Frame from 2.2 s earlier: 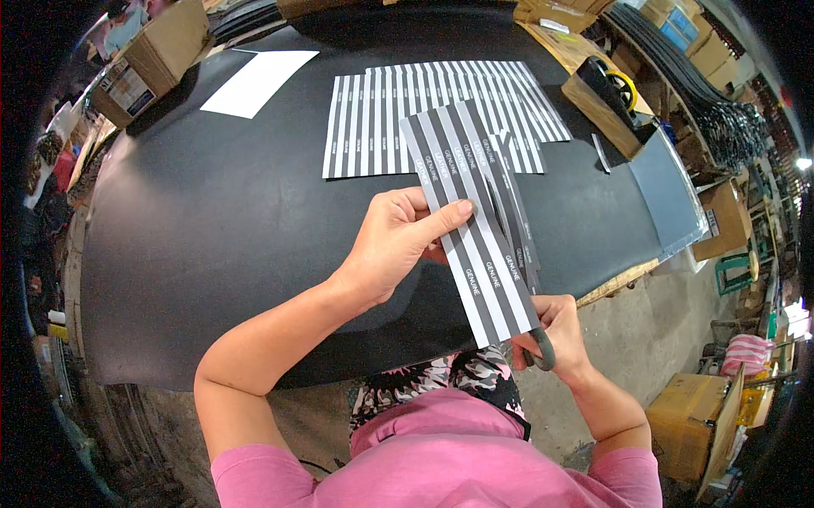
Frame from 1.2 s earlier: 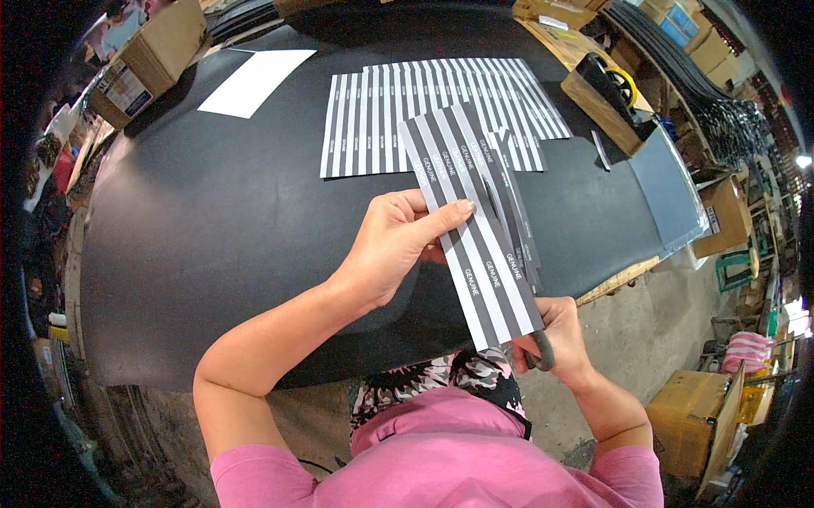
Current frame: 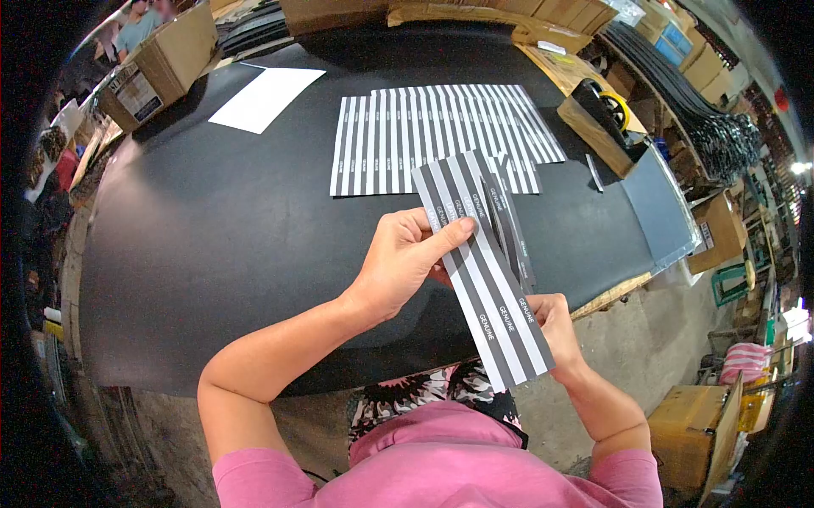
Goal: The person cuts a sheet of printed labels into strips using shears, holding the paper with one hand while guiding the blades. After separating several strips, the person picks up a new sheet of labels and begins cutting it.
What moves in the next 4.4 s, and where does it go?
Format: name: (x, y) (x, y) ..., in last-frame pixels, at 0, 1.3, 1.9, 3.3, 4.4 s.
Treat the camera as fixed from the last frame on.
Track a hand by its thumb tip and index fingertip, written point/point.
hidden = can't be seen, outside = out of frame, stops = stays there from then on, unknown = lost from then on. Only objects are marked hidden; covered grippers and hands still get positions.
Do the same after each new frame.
black shears: (520, 287) (515, 291) (517, 294) (504, 262) (499, 250)
black and white striped label sheet: (482, 267) (482, 267) (479, 275) (483, 279) (487, 285)
left hand: (471, 223)/(474, 236) (466, 222)/(472, 238) (459, 210)/(464, 220) (459, 210)/(463, 220) (466, 213)/(467, 225)
right hand: (493, 325)/(501, 330) (495, 326)/(493, 322) (496, 329)/(503, 338) (485, 306)/(487, 311) (484, 293)/(486, 304)

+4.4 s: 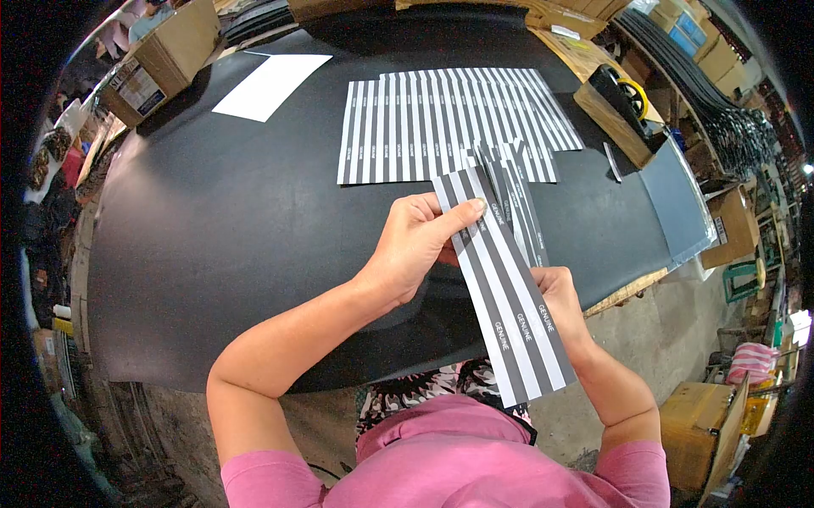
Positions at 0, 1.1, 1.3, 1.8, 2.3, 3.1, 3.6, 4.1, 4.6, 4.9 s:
black shears: (515, 244) (536, 253) (577, 222) (556, 316) (530, 323) (530, 319) stops
black and white striped label sheet: (502, 282) (488, 257) (526, 208) (472, 133) (493, 173) (490, 169) (490, 168) stops
left hand: (481, 205)/(482, 217) (474, 193)/(473, 203) (512, 256)/(504, 262) (471, 195)/(466, 209) (489, 224)/(481, 234) stops
right hand: (498, 289)/(500, 300) (516, 293)/(514, 293) (541, 260)/(536, 258) (531, 351)/(533, 349) (503, 360)/(512, 364) (507, 359)/(514, 361) (505, 355)/(519, 365) (508, 349)/(518, 365) stops

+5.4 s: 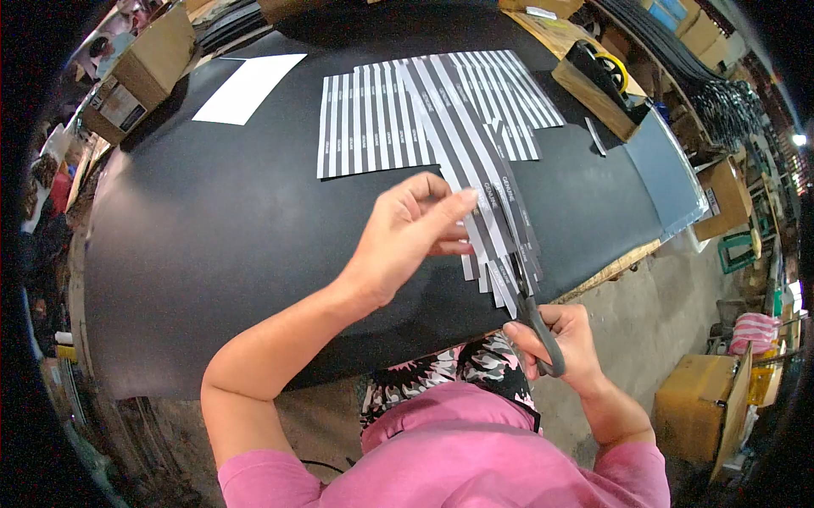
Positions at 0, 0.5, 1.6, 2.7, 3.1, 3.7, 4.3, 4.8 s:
black and white striped label sheet: (463, 152) (467, 173) (465, 176) (462, 196) (470, 208) stops
right hand: (507, 326)/(521, 348) (504, 327)/(519, 340) (506, 321)/(519, 340) (504, 332)/(517, 343) (505, 328)/(509, 332) (507, 330)/(512, 334) stops

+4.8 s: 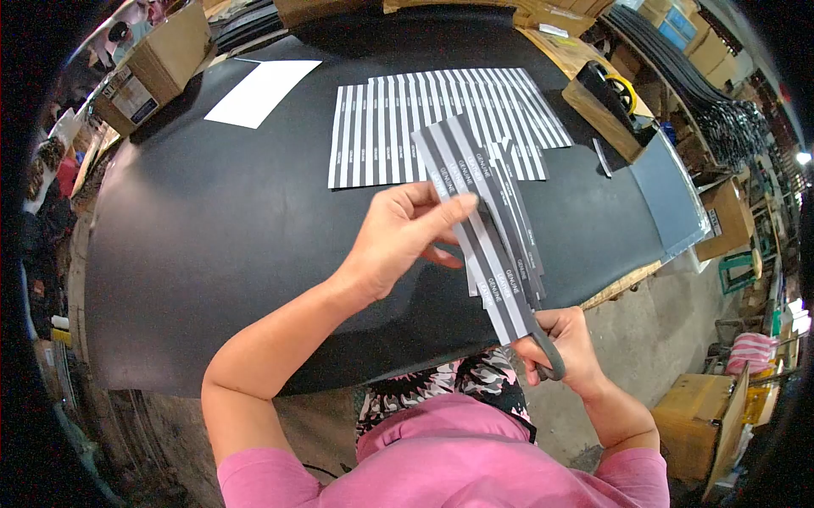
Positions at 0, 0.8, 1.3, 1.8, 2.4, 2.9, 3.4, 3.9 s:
black shears: (524, 305) (517, 300) (515, 295) (512, 289) (524, 287) stops
black and white striped label sheet: (480, 226) (475, 225) (472, 241) (473, 237) (501, 272) stops
left hand: (468, 198)/(469, 211) (452, 189)/(453, 199) (455, 191)/(454, 207) (462, 200)/(455, 215) (483, 224)/(482, 242) stops
right hand: (511, 344)/(518, 351) (508, 341)/(512, 351) (515, 344)/(517, 350) (515, 344)/(517, 350) (507, 335)/(509, 329) (507, 337)/(510, 331) (507, 336)/(517, 336) (505, 334)/(514, 337)

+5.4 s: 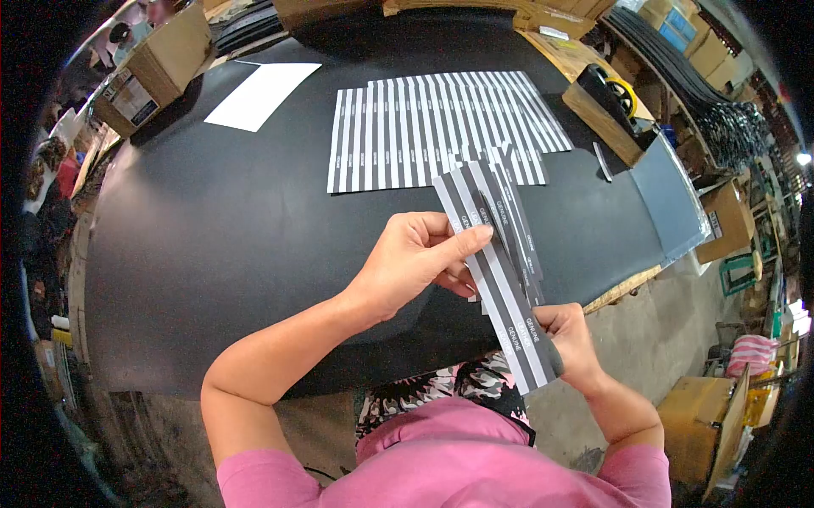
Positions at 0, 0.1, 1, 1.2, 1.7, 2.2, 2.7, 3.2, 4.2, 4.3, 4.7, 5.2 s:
black shears: (525, 295) (525, 296) (507, 252) (506, 251) (503, 245) (502, 244) (522, 245) (563, 226) (522, 327) stops
black and white striped label sheet: (499, 276) (497, 279) (496, 276) (495, 275) (493, 271) (489, 268) (483, 258) (525, 216) (489, 192) stops
left hand: (483, 231)/(483, 247) (469, 211)/(474, 226) (462, 192)/(465, 209) (459, 191)/(464, 208) (460, 190)/(463, 206) (459, 189)/(461, 206) (452, 181)/(452, 202) (513, 288)/(507, 292) (491, 250)/(486, 259) stops
right hand: (507, 340)/(510, 336) (506, 342)/(516, 344) (496, 296)/(493, 301) (496, 296)/(494, 300) (496, 295)/(504, 309) (495, 292)/(499, 305) (506, 283)/(503, 292) (532, 257)/(529, 261) (497, 373)/(506, 372) stops

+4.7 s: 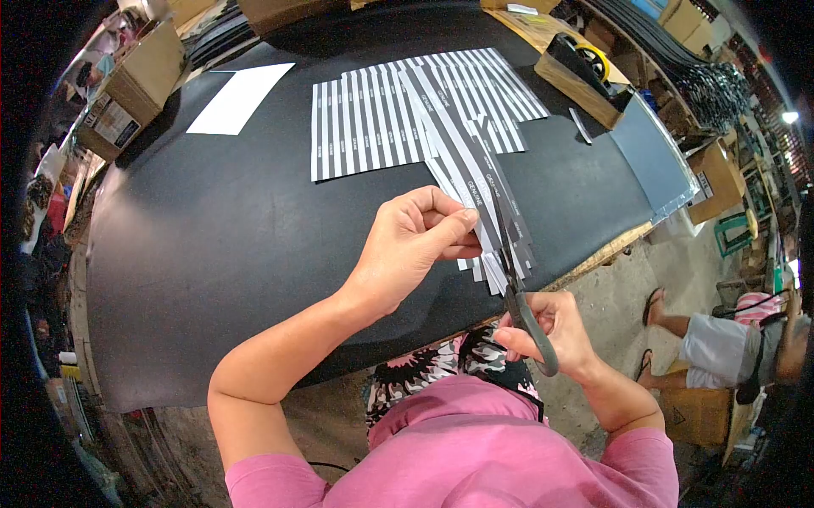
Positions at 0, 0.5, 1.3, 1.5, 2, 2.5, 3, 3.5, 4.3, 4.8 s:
black and white striped label sheet: (460, 157) (460, 160) (456, 156) (454, 153) (453, 151) (454, 160) (464, 177) (462, 177) (461, 176) (458, 182)
left hand: (471, 210)/(467, 220) (471, 212)/(467, 221) (468, 209)/(466, 220) (468, 211)/(465, 222) (469, 211)/(466, 221) (450, 188)/(449, 197) (466, 203)/(461, 215) (465, 204)/(460, 214) (465, 206)/(461, 217) (453, 188)/(451, 198)
right hand: (493, 335)/(506, 336) (495, 330)/(509, 337) (498, 322)/(512, 339) (500, 321)/(514, 339) (501, 319)/(517, 339) (502, 327)/(513, 338) (501, 318)/(514, 328) stops

